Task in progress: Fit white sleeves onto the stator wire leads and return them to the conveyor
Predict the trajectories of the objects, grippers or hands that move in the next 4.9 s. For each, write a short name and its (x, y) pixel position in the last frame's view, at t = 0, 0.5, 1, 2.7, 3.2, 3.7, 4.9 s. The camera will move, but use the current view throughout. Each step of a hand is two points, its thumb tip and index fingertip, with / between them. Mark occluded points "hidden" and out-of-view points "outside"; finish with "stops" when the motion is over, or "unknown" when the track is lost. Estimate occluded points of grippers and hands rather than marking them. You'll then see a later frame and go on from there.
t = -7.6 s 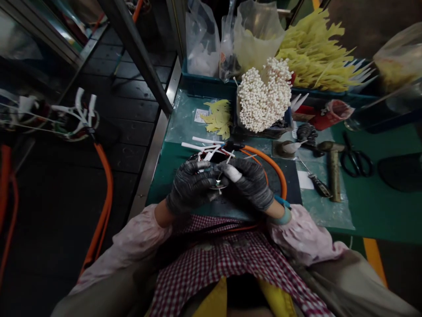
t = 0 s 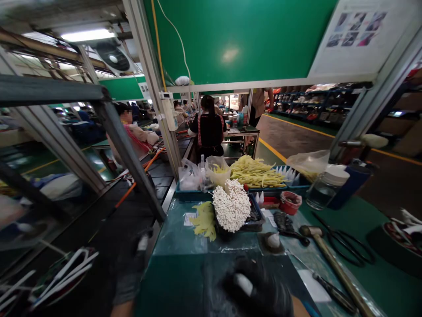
right hand: (235, 279)/(226, 280) (241, 286)/(229, 275) (247, 287)/(234, 273) (240, 276)/(231, 274) (240, 278)/(230, 277) (238, 279)/(228, 280) (240, 275)/(231, 276)

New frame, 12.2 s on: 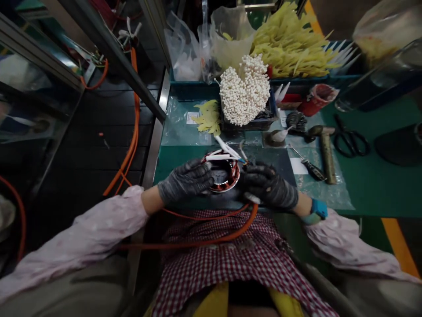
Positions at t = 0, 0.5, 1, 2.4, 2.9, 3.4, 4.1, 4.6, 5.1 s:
stator with white-sleeved leads and orange cable: (222, 172) (206, 174) (207, 173) (206, 173) (212, 176) (206, 174) (204, 171) (205, 172) (207, 173)
small yellow insulation paper piece: hidden hidden hidden hidden hidden hidden hidden (204, 116) (214, 173)
left hand: (205, 185)/(214, 182) (187, 174)/(202, 185) (187, 187)/(191, 183) (234, 161)/(237, 151) (237, 192)/(239, 175) (215, 207)/(224, 196) (209, 120)/(202, 120) (209, 119)/(203, 119) (205, 179)/(208, 165)
right hand: (241, 195)/(238, 193) (209, 132)/(220, 143) (225, 181)/(215, 183) (239, 193)/(228, 189) (243, 189)/(239, 183) (247, 167)/(243, 160) (223, 178)/(216, 172) (228, 174)/(220, 168) (249, 161)/(235, 153)

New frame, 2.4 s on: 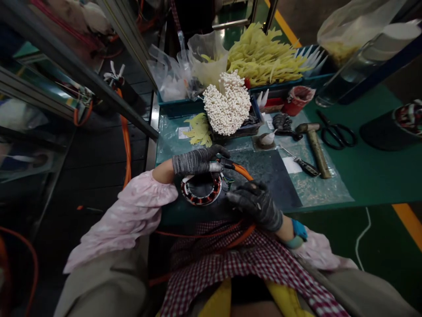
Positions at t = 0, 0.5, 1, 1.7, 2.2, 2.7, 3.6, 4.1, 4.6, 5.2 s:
stator with white-sleeved leads and orange cable: (202, 186) (208, 188) (202, 187) (199, 185) (201, 185) (204, 185) (204, 185) (214, 199) (216, 197) (218, 199)
small yellow insulation paper piece: hidden hidden hidden hidden (196, 129) (210, 185) hidden hidden hidden hidden
left hand: (227, 171)/(230, 160) (235, 202)/(235, 184) (215, 219)/(223, 207) (201, 132)/(195, 133) (201, 131)/(195, 132) (202, 192)/(203, 178) (173, 192)/(176, 176) (214, 229)/(198, 183) (219, 218)/(206, 180) (218, 216)/(214, 185)
right hand: (238, 201)/(226, 199) (239, 197)/(234, 193) (241, 175)/(235, 169) (218, 190)/(211, 184) (223, 185)/(215, 180) (242, 168)/(228, 162) (197, 196)/(194, 195) (217, 217)/(202, 215) (230, 206)/(218, 203) (223, 205)/(218, 178)

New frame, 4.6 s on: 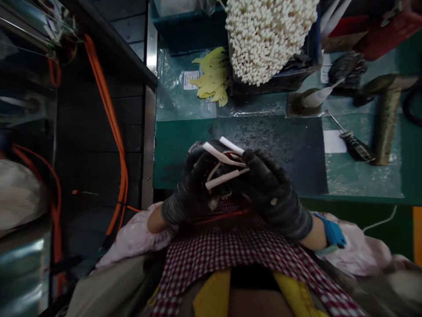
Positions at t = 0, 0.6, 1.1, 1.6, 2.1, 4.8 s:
stator with white-sleeved leads and orange cable: (223, 173) (225, 174) (233, 170) (235, 166) (236, 165) (211, 143)
left hand: (224, 195)/(212, 151) (222, 192)/(223, 159) (241, 187)/(224, 155) (237, 185)/(230, 153) (238, 186)/(233, 154) (222, 161)/(219, 156)
right hand: (240, 185)/(225, 180) (229, 180)/(228, 149) (250, 179)/(245, 158) (252, 180)/(248, 173) (251, 179)/(242, 172) (230, 170)/(223, 162)

